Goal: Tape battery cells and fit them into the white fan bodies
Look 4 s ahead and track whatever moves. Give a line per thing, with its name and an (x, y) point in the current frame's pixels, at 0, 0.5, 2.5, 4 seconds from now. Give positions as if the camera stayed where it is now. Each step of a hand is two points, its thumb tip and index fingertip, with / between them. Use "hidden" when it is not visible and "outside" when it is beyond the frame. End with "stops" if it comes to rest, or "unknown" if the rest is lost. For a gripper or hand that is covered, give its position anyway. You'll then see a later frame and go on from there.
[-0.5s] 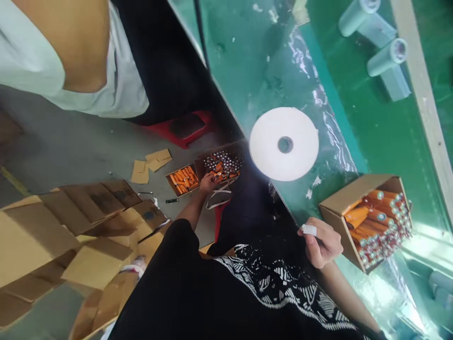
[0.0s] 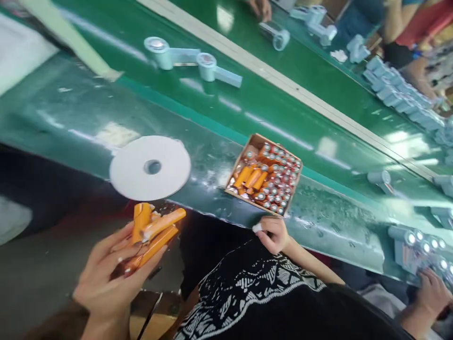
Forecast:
handful of orange battery cells: (152, 233) (260, 171) hidden (269, 169)
left hand: (157, 248)/(150, 243) (254, 198)/(263, 184) unknown

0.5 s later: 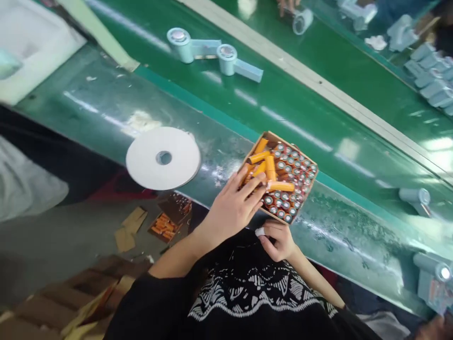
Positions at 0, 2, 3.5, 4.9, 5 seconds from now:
handful of orange battery cells: (270, 172) hidden (280, 171) hidden hidden
handful of orange battery cells: hidden hidden (164, 214) (269, 168) (267, 172)

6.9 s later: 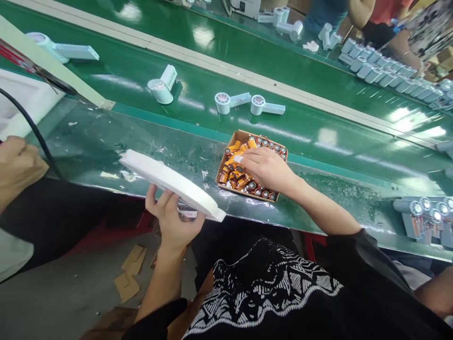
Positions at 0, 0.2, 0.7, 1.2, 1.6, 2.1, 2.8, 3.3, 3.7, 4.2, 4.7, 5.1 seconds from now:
white foam tape roll: (172, 184) (189, 184) (199, 181) (196, 183) (209, 186) (219, 189) (241, 191) (174, 189) (164, 183) stops
orange battery cell: hidden (263, 149) (274, 146) (268, 142) (261, 163) (251, 167) (296, 165) (348, 189) (354, 200) (336, 150) (313, 144) (315, 140)
white handheld fan body: (264, 106) (264, 106) (264, 106) (264, 106) (264, 106) (264, 106) (264, 106) (264, 106) (301, 119) (297, 137) (303, 144) (314, 137)
left hand: (204, 209)/(191, 190) (208, 206)/(193, 189) (218, 205)/(205, 189) (215, 204)/(202, 187) (214, 202)/(214, 192) (212, 208)/(227, 192) (245, 214)/(254, 194) (178, 210)/(183, 178) (307, 124)/(301, 122) (298, 138)/(298, 140) (312, 135)/(311, 136) (317, 124)/(323, 123)
right hand: (244, 167)/(237, 163) (257, 147)/(248, 137) (263, 155)/(257, 131) (266, 149)/(257, 138) (260, 179)/(253, 151) (256, 173)/(249, 171) (291, 173)/(299, 144) (350, 187)/(358, 181) (365, 196)/(366, 194) (342, 149)/(345, 141) (317, 145)/(314, 142) (310, 141)/(309, 142)

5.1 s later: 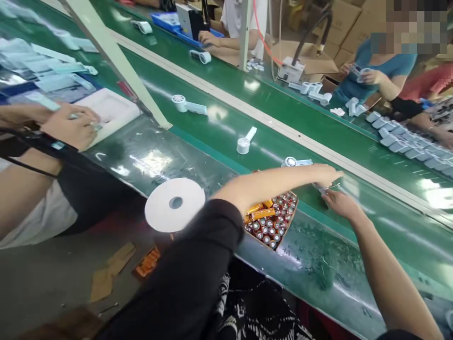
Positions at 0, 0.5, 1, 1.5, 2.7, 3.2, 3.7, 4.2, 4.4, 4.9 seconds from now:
white foam tape roll: (175, 204) (171, 204) (170, 204) (209, 205) (222, 204) (182, 195) stops
orange battery cell: (325, 192) (346, 206) (381, 230) stops
orange battery cell: hidden hidden (255, 199) (277, 200) (284, 220) (374, 249) (354, 269) (348, 246) (344, 209) (324, 205)
white handheld fan body: (324, 187) (323, 186) (375, 218) stops
white handheld fan body: (296, 162) (296, 162) (296, 162) (296, 162) (296, 162) (296, 162) (335, 186) (319, 199) (312, 198) (319, 199)
left hand: (327, 181)/(334, 180) (177, 234)/(178, 215) (179, 226)/(178, 201) (213, 231)/(209, 208) (239, 229)/(232, 208) (188, 208)/(178, 179) (321, 196)/(321, 185) (289, 188)/(292, 183) (311, 198)/(309, 195) (319, 195)/(318, 197)
right hand: (320, 192)/(318, 193) (317, 193)/(318, 192) (261, 202)/(255, 197) (273, 206)/(277, 198) (275, 212)/(285, 196) (371, 249)/(385, 242) (348, 259)/(358, 258) (340, 241)/(346, 234) (336, 209)/(340, 202) (321, 208)/(319, 199)

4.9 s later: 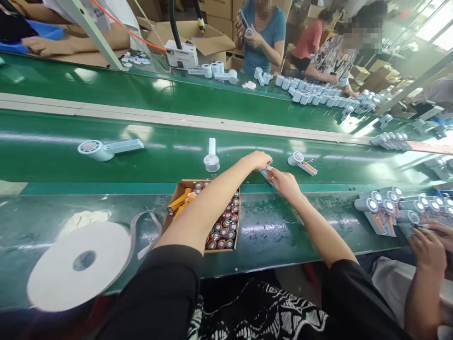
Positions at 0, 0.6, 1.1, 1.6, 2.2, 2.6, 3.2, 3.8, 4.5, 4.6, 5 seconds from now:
white foam tape roll: (82, 263) (82, 263) (85, 257) (122, 242) (89, 233) (106, 235) (118, 237) (121, 238) (129, 239) (127, 240) (137, 238)
orange battery cell: (270, 175) (274, 171) (279, 163) (228, 195) stops
orange battery cell: hidden hidden hidden hidden hidden (208, 247) (214, 243) (218, 231) (221, 239) (211, 239) (196, 226)
white handheld fan body: (266, 171) (269, 159) (274, 154) (225, 186) stops
left hand: (266, 167)/(267, 169) (136, 200)/(137, 199) (114, 275)/(102, 253) (156, 267)/(141, 254) (163, 250)/(119, 234) (157, 253)/(124, 242) (161, 255)/(132, 244) (163, 256)/(135, 245) (159, 259)/(142, 246) (159, 260)/(144, 247) (164, 261)/(154, 245)
right hand: (271, 177)/(268, 171) (271, 167)/(274, 168) (266, 152)/(280, 160) (172, 283)/(181, 274) (201, 240)/(201, 231) (203, 236)/(201, 227) (216, 229)/(208, 226) (223, 232)/(210, 233) (223, 234)/(217, 243) (208, 244)/(203, 237) (187, 251)/(194, 226)

